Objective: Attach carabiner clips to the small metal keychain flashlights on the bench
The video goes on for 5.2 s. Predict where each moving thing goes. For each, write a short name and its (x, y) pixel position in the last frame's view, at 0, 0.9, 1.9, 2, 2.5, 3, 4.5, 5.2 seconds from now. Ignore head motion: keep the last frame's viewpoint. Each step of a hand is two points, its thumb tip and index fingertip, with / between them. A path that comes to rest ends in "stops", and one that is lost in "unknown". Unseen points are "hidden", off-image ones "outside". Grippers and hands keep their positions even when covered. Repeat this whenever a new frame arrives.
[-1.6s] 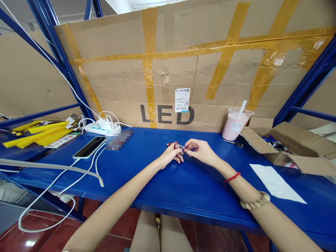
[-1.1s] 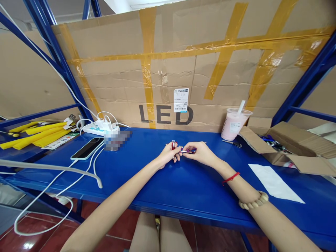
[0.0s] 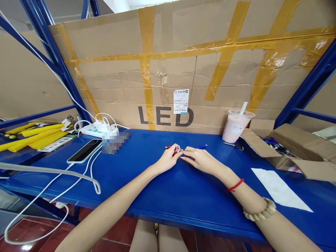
red metal keychain flashlight: (176, 150) (175, 147) (169, 143) (169, 143) (173, 146) stops
purple carabiner clip: (185, 156) (183, 146) (192, 148) (192, 146) (192, 146) (197, 144) (184, 147) (184, 147)
left hand: (182, 152)/(177, 154) (183, 147)/(177, 150) (177, 140)/(174, 146) (176, 139)/(174, 146) (181, 144)/(179, 149) (182, 144)/(183, 150) (181, 143)/(178, 151) (181, 143)/(178, 151)
right hand: (182, 158)/(181, 157) (185, 150)/(185, 154) (193, 149)/(191, 149) (193, 149)/(191, 148) (194, 145)/(192, 147) (200, 141)/(197, 141) (190, 154)/(192, 156) (194, 155)/(190, 155)

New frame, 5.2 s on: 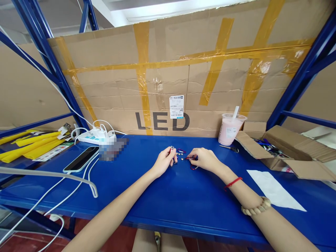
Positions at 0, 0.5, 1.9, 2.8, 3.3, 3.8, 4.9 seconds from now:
red metal keychain flashlight: (171, 150) (170, 152) (172, 152) (170, 151) (169, 153) (167, 153) (178, 155)
red carabiner clip: (191, 157) (181, 156) (181, 148) (180, 147) (180, 150) (183, 157) (184, 157)
left hand: (178, 148)/(175, 156) (180, 151)/(173, 155) (179, 151)/(175, 157) (174, 144)/(176, 149) (181, 153)/(171, 152) (179, 152)/(169, 156) (179, 157)/(179, 161)
right hand: (191, 160)/(188, 159) (182, 158)/(180, 159) (184, 150)/(181, 148) (184, 149)/(180, 146) (183, 151)/(180, 149) (184, 161)/(181, 158) (182, 153)/(180, 152)

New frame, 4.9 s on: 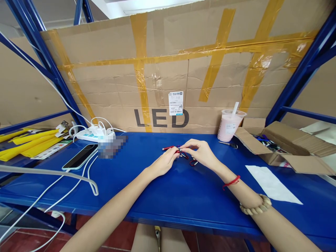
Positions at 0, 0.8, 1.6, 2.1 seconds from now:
left hand: (179, 153)/(178, 158) (179, 157)/(184, 156) (178, 153)/(182, 151) (180, 156)/(183, 154)
right hand: (182, 149)/(180, 149) (181, 154)/(183, 157) (182, 153)/(183, 151) (182, 156)/(183, 154)

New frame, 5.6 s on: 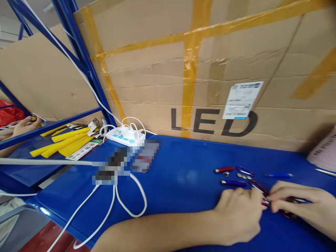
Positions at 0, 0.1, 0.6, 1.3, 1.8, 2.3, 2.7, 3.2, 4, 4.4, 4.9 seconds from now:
red metal keychain flashlight: (265, 203) (264, 203) (263, 204) (263, 207) (265, 213) (269, 208) (263, 196) (269, 203) (270, 212) (267, 207) (266, 198)
red carabiner clip: (278, 204) (278, 206) (280, 208) (281, 213) (283, 210) (285, 207) (286, 205) (295, 213) (285, 217) (282, 209) (283, 205)
left hand: (256, 213)/(256, 204) (258, 208)/(257, 204) (265, 209)/(264, 208) (267, 212)/(267, 211) (268, 217)/(266, 219) (272, 214)/(272, 212) (262, 199)/(268, 195) (271, 208)/(276, 206) (270, 215)/(273, 220) (273, 213)/(281, 212) (267, 201)/(273, 200)
right hand: (267, 206)/(272, 211) (270, 204)/(273, 210) (277, 211)/(274, 208) (278, 220)/(274, 213) (276, 214)/(273, 220) (281, 209)/(297, 234) (301, 213)/(280, 197) (308, 215)/(286, 207) (284, 212)/(281, 216) (281, 214)/(276, 213) (291, 209)/(278, 202)

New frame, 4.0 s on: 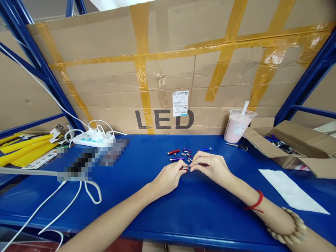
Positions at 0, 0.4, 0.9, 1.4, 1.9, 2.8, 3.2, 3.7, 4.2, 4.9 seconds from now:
red metal keychain flashlight: (185, 168) (184, 165) (185, 161) (186, 162) (184, 168) (183, 166) (182, 167) (183, 169) (185, 168) (184, 161)
left hand: (185, 169)/(187, 172) (186, 168)/(190, 166) (184, 162)/(189, 162) (184, 163)/(189, 163) (184, 169)/(185, 170) (185, 167)/(189, 165) (186, 168)/(186, 170) (188, 169)/(185, 171) (186, 169)/(187, 171) (184, 162)/(188, 161)
right hand: (190, 165)/(190, 168) (188, 166)/(190, 168) (191, 162)/(191, 162) (192, 162)/(190, 161) (188, 168)/(189, 170) (187, 167)/(189, 167) (188, 167)/(191, 168) (192, 165)/(191, 174) (188, 166)/(193, 178) (193, 161)/(189, 159)

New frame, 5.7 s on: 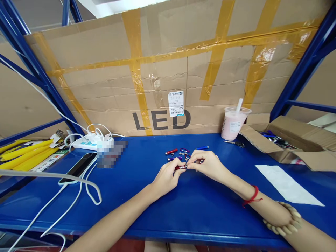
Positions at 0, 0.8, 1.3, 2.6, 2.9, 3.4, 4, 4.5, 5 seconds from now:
left hand: (183, 168)/(183, 170) (184, 165)/(189, 165) (186, 169)/(190, 173) (183, 163)/(188, 165) (182, 166)/(184, 167) (183, 169)/(182, 171) (184, 166)/(186, 164) (186, 168)/(188, 167) (186, 168)/(189, 171)
right hand: (185, 164)/(187, 166) (186, 163)/(189, 165) (187, 167)/(191, 174) (195, 158)/(188, 162) (187, 163)/(187, 165) (186, 168)/(187, 169) (186, 165)/(188, 166) (187, 166)/(189, 169) (189, 168)/(192, 172)

